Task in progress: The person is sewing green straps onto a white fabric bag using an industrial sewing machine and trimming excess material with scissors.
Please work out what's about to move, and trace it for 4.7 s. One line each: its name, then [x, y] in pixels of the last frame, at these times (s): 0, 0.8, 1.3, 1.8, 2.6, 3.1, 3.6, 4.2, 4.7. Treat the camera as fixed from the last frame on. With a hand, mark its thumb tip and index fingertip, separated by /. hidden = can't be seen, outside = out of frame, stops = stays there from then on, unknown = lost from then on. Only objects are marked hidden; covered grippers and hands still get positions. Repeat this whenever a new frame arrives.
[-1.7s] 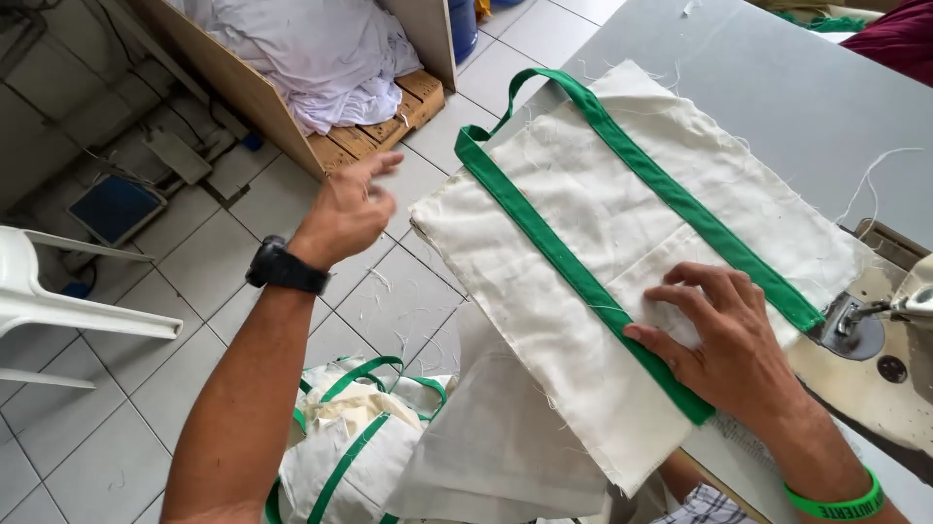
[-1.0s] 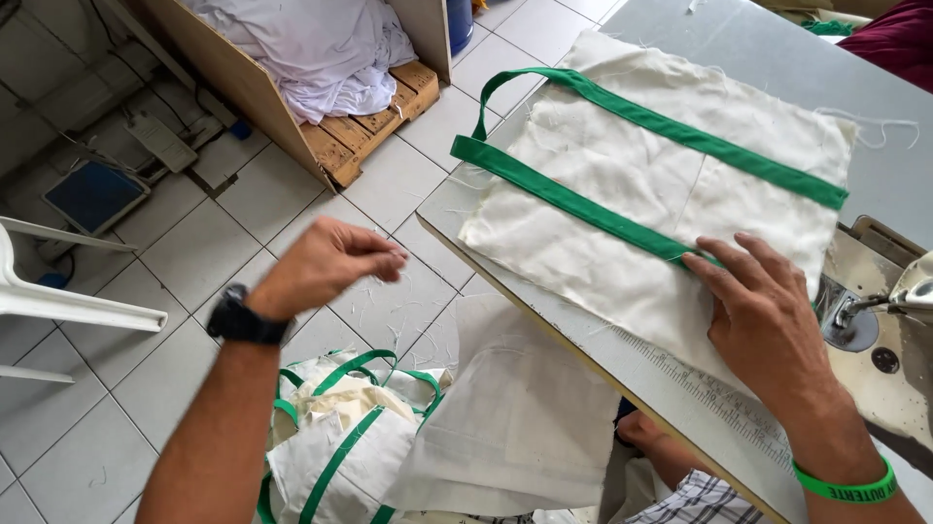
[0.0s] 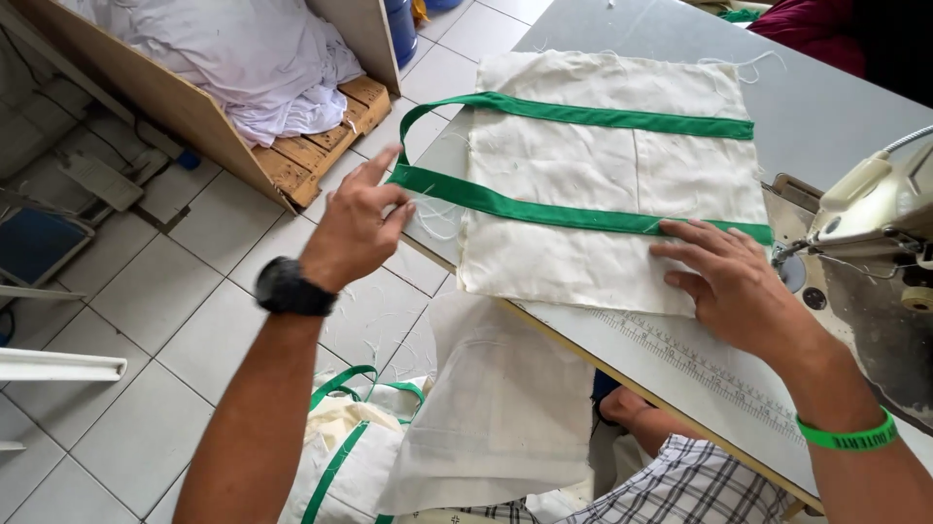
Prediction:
white fabric bag panel with green strap: [612, 182] [560, 237] [505, 205] [526, 187] [565, 167] [566, 172] [566, 169] [568, 168] [562, 174]
left hand: [412, 208]/[407, 221] [474, 245]/[467, 248] [569, 133]/[567, 131] [561, 193]/[551, 191] [389, 178]/[393, 164] [345, 161]/[345, 171] [384, 169]/[383, 178] [258, 294]/[252, 296] [398, 221]/[388, 244]
right hand: [680, 279]/[649, 250] [643, 285]/[652, 247] [662, 325]/[670, 291] [624, 366]/[641, 273] [636, 239]/[624, 213] [631, 255]/[635, 234] stops

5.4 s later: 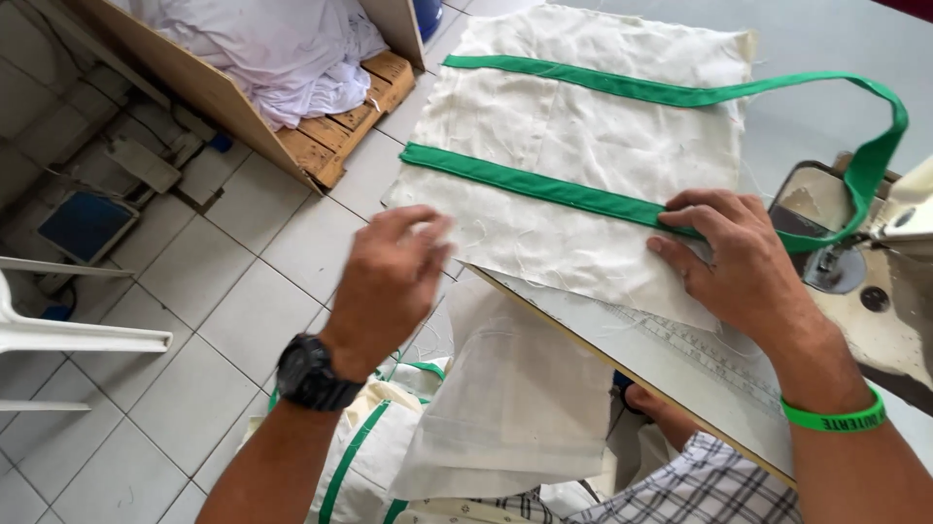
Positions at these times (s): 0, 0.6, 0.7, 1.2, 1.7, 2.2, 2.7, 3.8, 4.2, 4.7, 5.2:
white fabric bag panel with green strap: [576, 153] [575, 152] [572, 151] [572, 149] [586, 122] [575, 145] [593, 144] [574, 193] [588, 235] [597, 216] [606, 219]
left hand: [438, 248]/[441, 211] [390, 284]/[369, 270] [424, 280]/[404, 237] [412, 265]/[417, 244] [468, 149]/[462, 147] [456, 183]/[449, 169] [408, 180]/[402, 158] [538, 193]/[481, 120] [574, 268]/[568, 176] [550, 55]/outside [535, 176]/[554, 132]
right hand: [657, 244]/[660, 216] [654, 243]/[661, 216] [652, 244]/[659, 217] [652, 245]/[661, 215] [592, 286]/[595, 253] [585, 286]/[585, 261] [581, 297]/[582, 254] [570, 382]/[545, 313] [650, 357]/[641, 275] [619, 328]/[628, 268] [618, 329]/[627, 266]

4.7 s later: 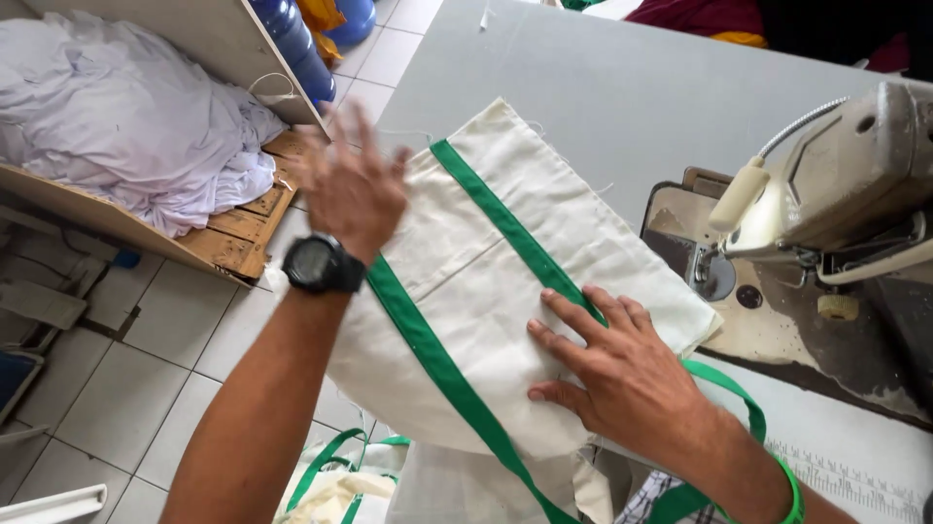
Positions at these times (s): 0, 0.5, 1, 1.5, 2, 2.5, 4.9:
white fabric bag panel with green strap: [488, 284] [499, 283] [493, 282] [475, 278] [474, 240] [479, 246] [456, 248]
left hand: [407, 145]/[353, 101] [422, 258]/[435, 208] [378, 215]/[383, 213] [492, 315]/[496, 245] [493, 252]/[497, 189] [518, 243]/[510, 179] [481, 289]/[445, 207]
right hand: [534, 391]/[531, 326] [534, 390]/[530, 323] [535, 387]/[530, 322] [530, 379]/[524, 315] [636, 454]/[654, 361] [637, 440]/[640, 416] [923, 501]/outside

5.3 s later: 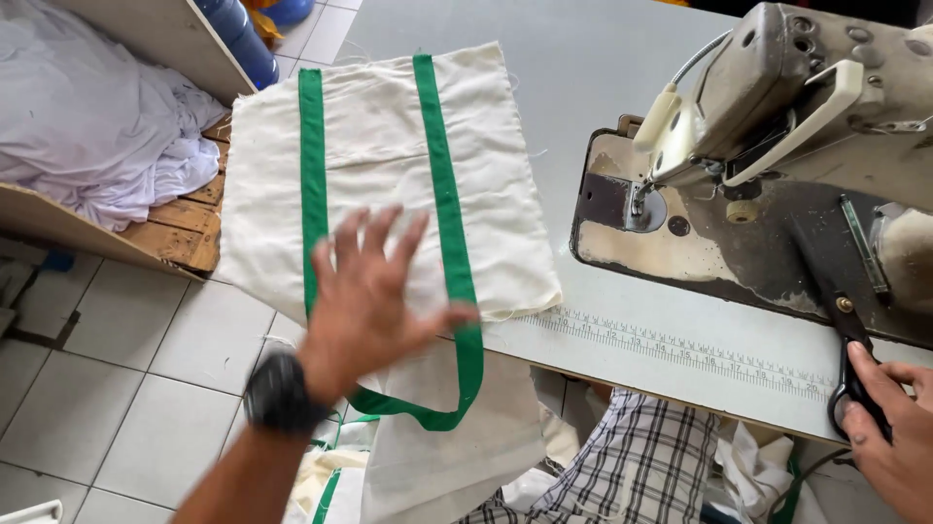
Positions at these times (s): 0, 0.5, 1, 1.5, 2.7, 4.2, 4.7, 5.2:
white fabric bag panel with green strap: [382, 186] [413, 254] [315, 178] [452, 231] [472, 257] [478, 241] [483, 234] [495, 218]
left hand: [475, 308]/[430, 212] [345, 379]/[389, 347] unknown
right hand: [853, 401]/[860, 341] [773, 376]/[794, 312] [543, 372]/[548, 342] [603, 439]/[599, 371] [636, 494]/[620, 459] [676, 219]/[667, 210] [652, 330]/[659, 296] [621, 322]/[636, 288]

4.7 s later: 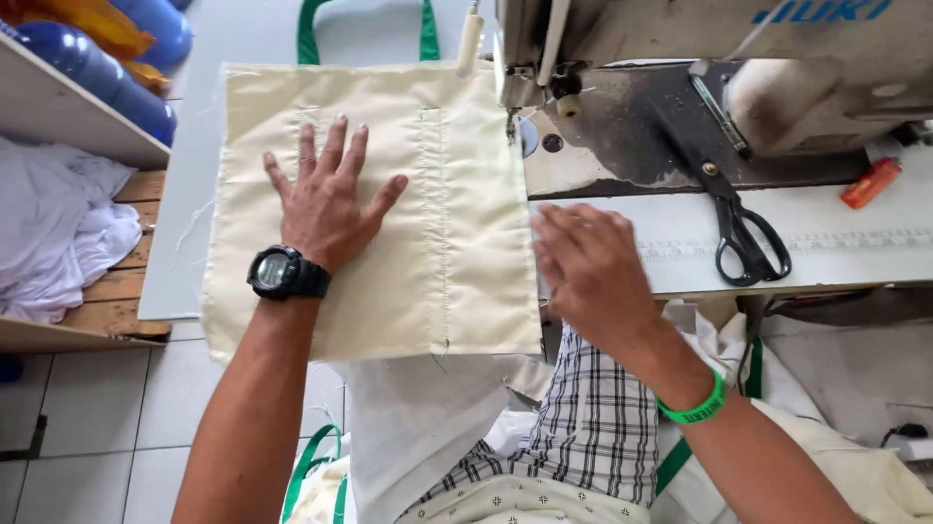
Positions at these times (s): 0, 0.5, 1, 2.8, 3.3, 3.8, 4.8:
white fabric bag panel with green strap: [372, 211] [375, 195] [378, 207] [365, 199] [331, 210] [278, 203] [353, 207]
black tailor's scissors: [720, 189] [720, 189] [720, 189] hidden [509, 336] [396, 336] [534, 302]
left hand: [414, 187]/[381, 135] [481, 198]/[461, 132] [294, 244]/[273, 189] [240, 326]/[213, 330] [199, 351]/[204, 342] [172, 358]/[181, 352] [280, 380]/[273, 360]
right hand: [537, 250]/[536, 218] [517, 253]/[523, 219] [531, 291]/[519, 257] [235, 410]/[283, 339] [502, 376]/[493, 357] [361, 370]/[362, 348] [533, 336]/[506, 300]

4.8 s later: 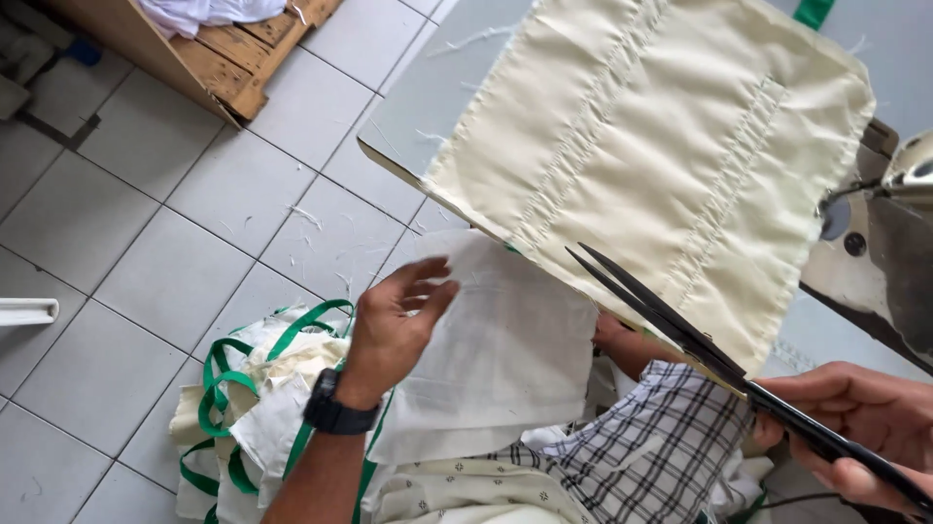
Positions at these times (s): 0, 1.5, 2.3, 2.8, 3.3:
black tailor's scissors: [736, 378] [792, 447] [752, 421] [840, 504] [772, 434]
left hand: [455, 290]/[448, 260] [604, 353]/[583, 305] [557, 351]/[572, 346] [690, 394]/[681, 385] [674, 399]/[667, 407]
right hand: [816, 458]/[756, 379] outside/[813, 445] [795, 491]/[761, 416] outside/[868, 503] [828, 498]/[782, 435]

